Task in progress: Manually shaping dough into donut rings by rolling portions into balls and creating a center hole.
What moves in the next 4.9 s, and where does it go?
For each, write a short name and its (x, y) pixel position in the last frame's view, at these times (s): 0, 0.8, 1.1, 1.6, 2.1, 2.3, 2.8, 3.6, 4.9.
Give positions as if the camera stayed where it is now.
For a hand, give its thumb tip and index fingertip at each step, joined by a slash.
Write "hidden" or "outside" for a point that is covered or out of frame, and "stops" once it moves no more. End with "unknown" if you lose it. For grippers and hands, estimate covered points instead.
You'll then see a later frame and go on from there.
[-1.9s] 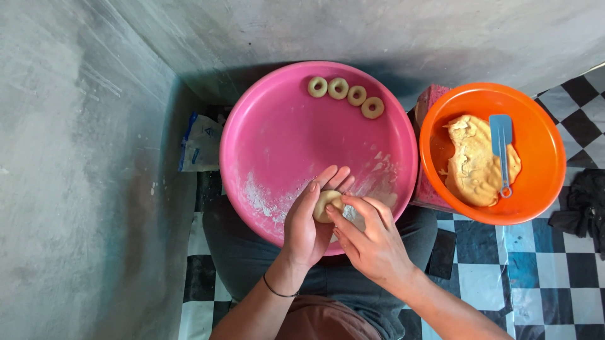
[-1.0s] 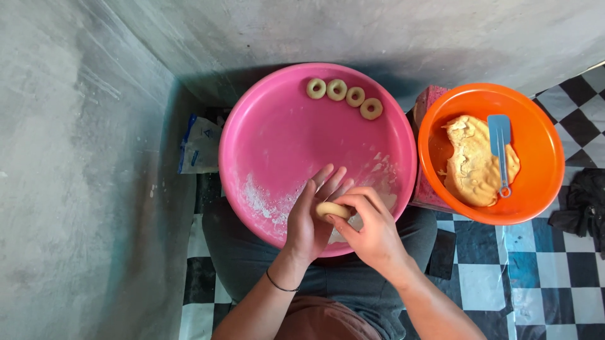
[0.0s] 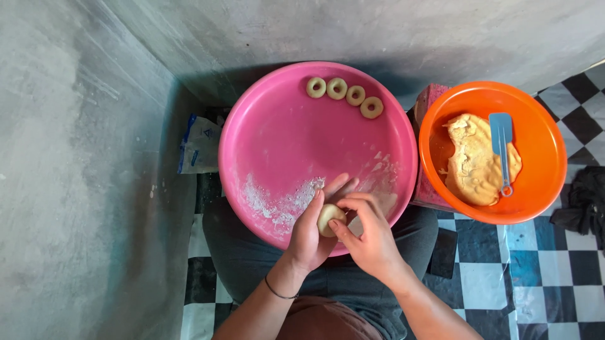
pale dough ring: (331, 220) (342, 211) (343, 213) (338, 208) (337, 212) (337, 213) (336, 212) (339, 212) (334, 216)
left hand: (319, 194)/(347, 179) (342, 217)/(340, 215) (346, 218)/(342, 216) (328, 200)/(343, 204) (327, 204)/(346, 198) (324, 203)/(345, 198) (324, 200)/(343, 211) (323, 200)/(342, 215) (320, 195)/(341, 212)
right hand: (332, 226)/(338, 203) (345, 215)/(338, 195) (353, 216)/(341, 194) (346, 209)/(341, 191) (341, 210)/(336, 193) (346, 212)/(336, 195) (340, 209)/(332, 195) (344, 214)/(340, 193) (344, 212)/(331, 198)

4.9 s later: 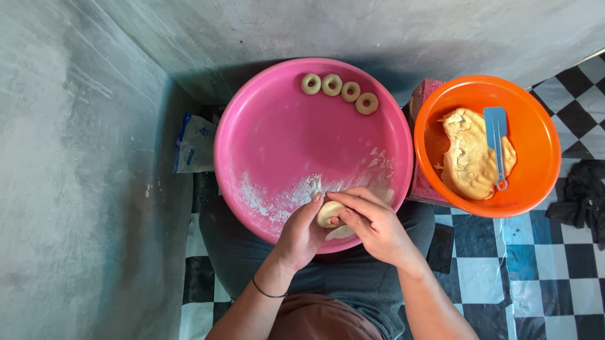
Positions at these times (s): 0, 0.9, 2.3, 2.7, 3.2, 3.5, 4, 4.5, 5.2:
pale dough ring: (332, 214) (321, 202) (320, 206) (328, 215) (320, 204) (319, 205) (315, 203) (317, 208) (312, 207)
left hand: (318, 194)/(339, 211) (302, 178)/(327, 168) (304, 187)/(325, 169) (309, 187)/(334, 172) (305, 188)/(328, 170) (304, 187)/(326, 172) (297, 182)/(318, 170) (300, 188)/(321, 177) (289, 184)/(314, 170)
right hand: (342, 210)/(329, 196) (326, 222)/(323, 199) (326, 236)/(319, 207) (329, 217)/(337, 197) (319, 243)/(317, 211) (316, 246)/(309, 213) (329, 237)/(321, 204) (332, 236)/(322, 203) (323, 242)/(314, 208)

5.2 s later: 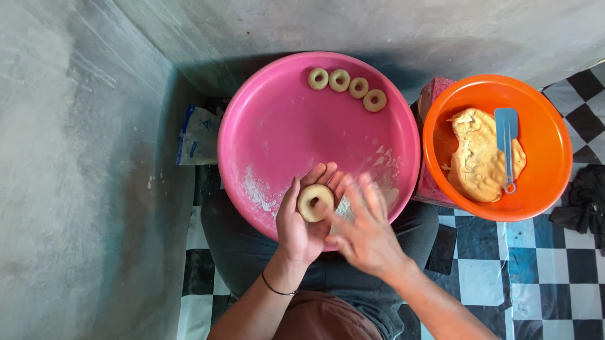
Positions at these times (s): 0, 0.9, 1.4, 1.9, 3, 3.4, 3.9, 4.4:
pale dough ring: (316, 203) (319, 204) (323, 205) (318, 205) (318, 203) (330, 208) (322, 204) (327, 213)
left hand: (294, 180)/(320, 166) (305, 181)/(328, 171) (306, 183)/(329, 172) (303, 183)/(325, 167) (303, 179)/(320, 179) (318, 187)/(341, 165) (309, 184)/(329, 162) (319, 188)/(338, 177)
right hand: (326, 239)/(319, 205) (336, 223)/(328, 192) (327, 235)/(318, 202) (326, 229)/(326, 192) (352, 206)/(350, 175) (348, 213)/(337, 183) (330, 219)/(331, 204) (337, 207)/(336, 189)

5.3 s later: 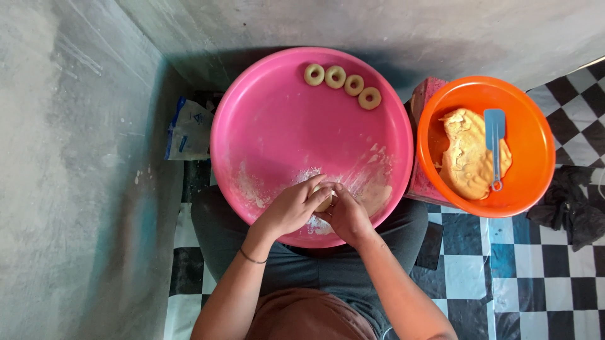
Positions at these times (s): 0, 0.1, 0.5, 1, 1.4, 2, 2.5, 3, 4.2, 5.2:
pale dough ring: (322, 198) (324, 194) (362, 125) (381, 118) stops
small lump of dough: hidden hidden hidden hidden hidden hidden (433, 120) (429, 129) (538, 90) (323, 130)
left hand: (330, 188)/(327, 177) (323, 188)/(321, 170) (307, 217)/(306, 201) (301, 205)/(305, 192) (298, 136)/(326, 128) (475, 209)/(455, 199) (473, 208)/(451, 200) (472, 208)/(450, 199) (480, 205)/(456, 194) (288, 125)/(279, 111)
right hand: (340, 183)/(324, 183) (339, 180)/(321, 179) (373, 114)/(373, 114) (360, 171)/(360, 156) (313, 213)/(316, 173) (438, 141)/(460, 112) (436, 127)/(438, 109) (430, 133)/(436, 117) (545, 61)/(539, 72) (329, 131)/(326, 123)

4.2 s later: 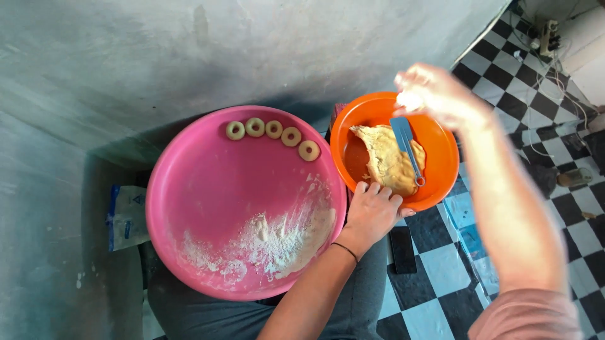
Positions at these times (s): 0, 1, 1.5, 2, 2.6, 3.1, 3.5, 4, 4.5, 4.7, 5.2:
small lump of dough: (410, 100) (263, 179) (270, 177) (277, 174) (273, 179) (269, 183) stops
left hand: (409, 208)/(390, 204) (224, 187)/(214, 176) (227, 189)/(217, 174) (221, 187)/(215, 177) (225, 187)/(217, 174) (228, 190)/(217, 173) (226, 188)/(218, 175) stops
right hand: (401, 79)/(403, 87) (267, 179)/(262, 172) (234, 191)/(230, 169) (273, 148)/(262, 147) (248, 177)/(242, 170) (242, 196)/(244, 168) (277, 157)/(267, 145) (269, 195)/(263, 183) (265, 184)/(262, 177) (254, 197)/(249, 180) (263, 200)/(264, 186)

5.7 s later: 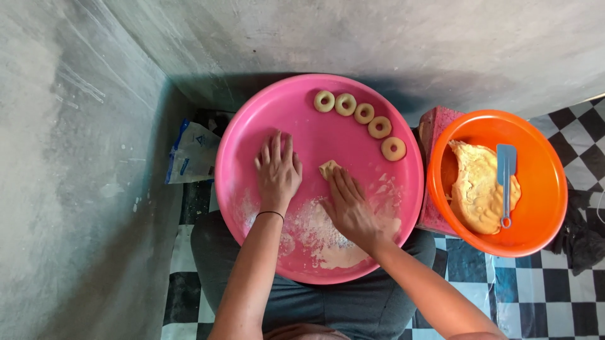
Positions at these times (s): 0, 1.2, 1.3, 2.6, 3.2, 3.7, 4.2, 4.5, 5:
small lump of dough: (331, 172) (332, 157) (339, 169) hidden hidden hidden hidden hidden hidden
right hand: (322, 194)/(327, 170) (330, 167)/(333, 156) (325, 170)/(337, 154) (332, 167)/(326, 150) (316, 159)/(308, 136) (315, 170)/(313, 148) (330, 157)/(330, 140) (318, 159)/(319, 137) (293, 141)/(299, 120)

